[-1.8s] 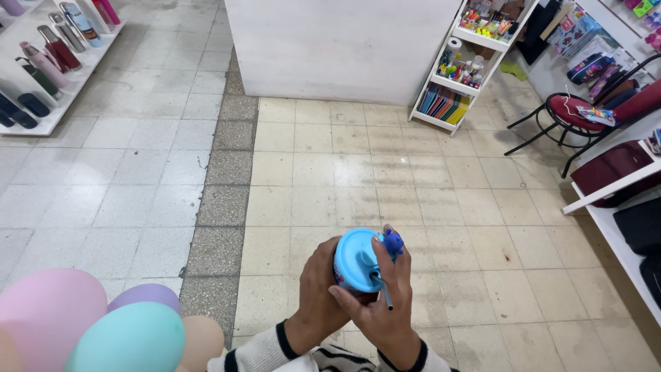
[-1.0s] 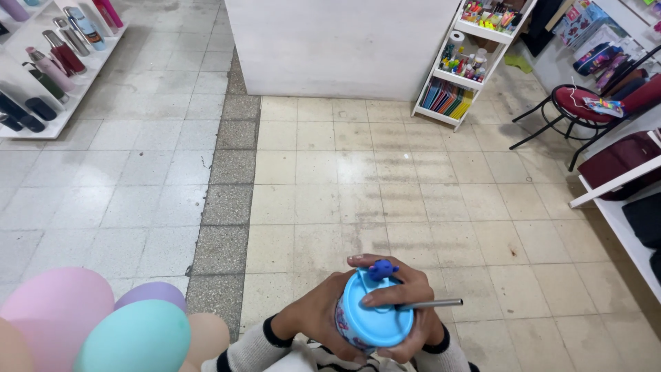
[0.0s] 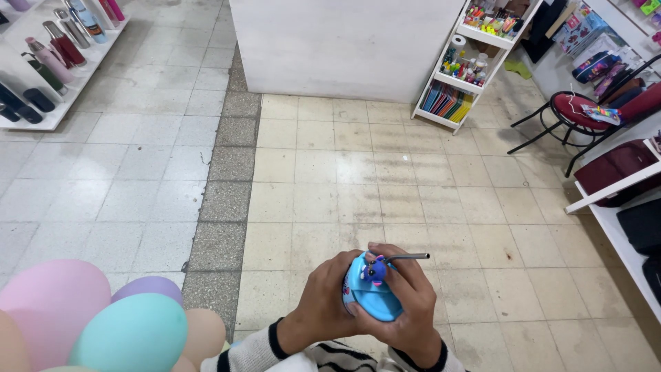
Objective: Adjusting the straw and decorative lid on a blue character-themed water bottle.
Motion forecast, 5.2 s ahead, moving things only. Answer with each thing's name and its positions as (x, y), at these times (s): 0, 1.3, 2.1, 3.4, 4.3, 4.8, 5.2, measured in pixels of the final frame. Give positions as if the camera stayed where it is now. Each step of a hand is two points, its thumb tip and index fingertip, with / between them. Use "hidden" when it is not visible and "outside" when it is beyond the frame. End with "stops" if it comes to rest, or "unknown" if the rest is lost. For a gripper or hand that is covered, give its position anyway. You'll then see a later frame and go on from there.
blue cartoon-print steel tumbler: (353, 295) (359, 294) (360, 298) (346, 333) (338, 346) (348, 300) (340, 295)
blue lid with figurine and metal straw: (375, 288) (450, 243) (422, 246) (378, 313) (368, 339) (365, 293) (350, 272)
left hand: (380, 311)/(365, 254) (360, 328)/(369, 262) (358, 332)/(373, 265) (353, 355)/(378, 306) (334, 369)/(381, 307) (366, 325)/(371, 264) (355, 320)/(355, 249)
right hand: (353, 300)/(371, 256) (487, 239)/(452, 214) (461, 234)/(416, 217) (379, 354)/(356, 300) (369, 371)/(354, 304) (347, 312)/(360, 260) (346, 322)/(386, 264)

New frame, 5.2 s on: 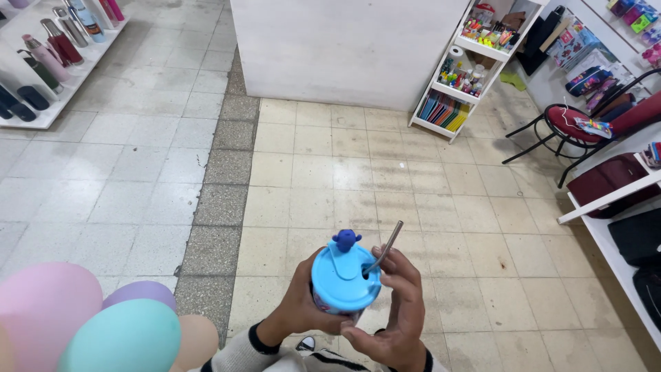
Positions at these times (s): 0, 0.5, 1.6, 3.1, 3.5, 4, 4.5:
blue cartoon-print steel tumbler: (336, 298) (342, 335) (340, 285) (339, 305) (330, 335) (336, 330) (352, 307)
blue lid with figurine and metal straw: (346, 275) (360, 323) (353, 276) (356, 294) (356, 327) (363, 317) (388, 287)
left hand: (350, 322)/(351, 252) (333, 365)/(375, 298) (362, 317)/(353, 253) (353, 335)/(358, 268) (328, 367)/(368, 301) (345, 361)/(369, 275) (359, 352)/(368, 261)
right hand: (342, 325)/(382, 267) (373, 367)/(360, 274) (339, 335)/(359, 244) (338, 327)/(363, 248) (357, 359)/(342, 269) (354, 352)/(336, 296) (369, 315)/(369, 259)

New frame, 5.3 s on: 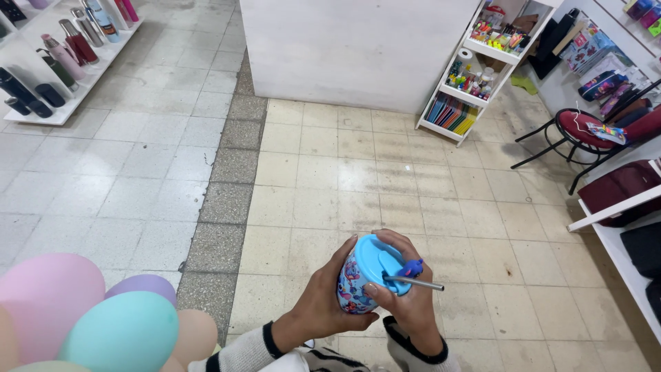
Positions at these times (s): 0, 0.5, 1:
right hand: (366, 287)/(376, 239) (397, 286)/(395, 268) (410, 270)/(393, 270)

